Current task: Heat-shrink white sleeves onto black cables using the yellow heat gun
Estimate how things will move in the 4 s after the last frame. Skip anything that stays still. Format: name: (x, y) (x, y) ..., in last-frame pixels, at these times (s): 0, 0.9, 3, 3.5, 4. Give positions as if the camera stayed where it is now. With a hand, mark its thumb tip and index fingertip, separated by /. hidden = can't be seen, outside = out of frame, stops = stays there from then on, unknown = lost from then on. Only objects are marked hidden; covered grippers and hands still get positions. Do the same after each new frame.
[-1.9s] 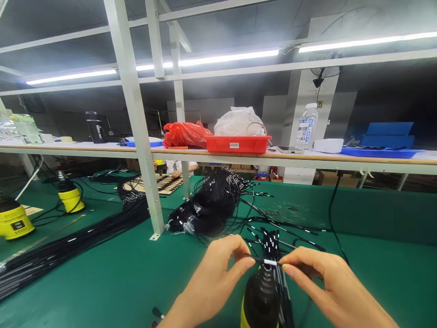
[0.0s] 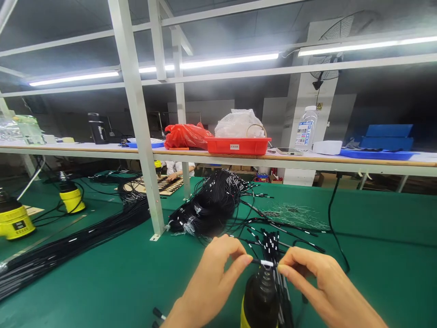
black cable with white sleeve: hidden hidden (223, 318) (272, 279) (270, 270)
left hand: (248, 253)/(245, 269) (249, 256)/(249, 260) (218, 309)/(200, 318) (253, 278)/(247, 289) (249, 258)/(240, 276)

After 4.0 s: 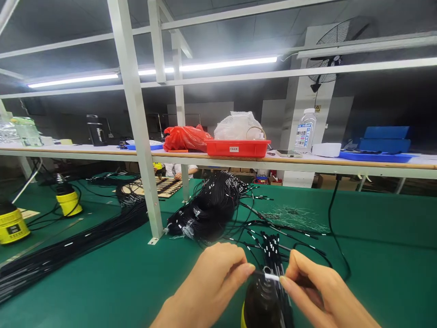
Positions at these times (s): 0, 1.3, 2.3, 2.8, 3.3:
black cable with white sleeve: (272, 277) (270, 268) (269, 268) (267, 265) (270, 265)
left hand: (250, 264)/(241, 283) (250, 259)/(249, 272) (249, 255)/(245, 281) (250, 258)/(249, 266) (251, 257)/(250, 268)
right hand: (280, 273)/(300, 302) (282, 269)/(286, 288) (283, 269)/(287, 292) stops

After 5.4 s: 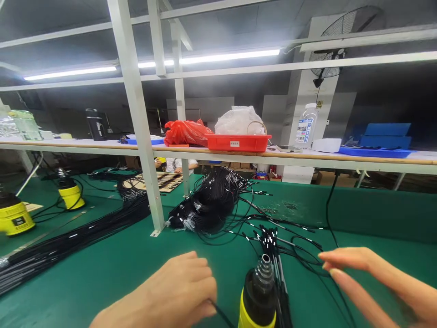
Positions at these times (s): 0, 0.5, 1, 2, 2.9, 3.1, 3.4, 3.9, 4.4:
black cable with white sleeve: (223, 315) (264, 301) (269, 272) (268, 256) stops
left hand: (217, 307)/(203, 319) (255, 303)/(249, 309) (248, 267)/(236, 278) (252, 249)/(246, 262) (250, 247)/(246, 260) (251, 249)/(247, 257) (250, 245)/(244, 267) (250, 244)/(246, 267) (250, 240)/(245, 269)

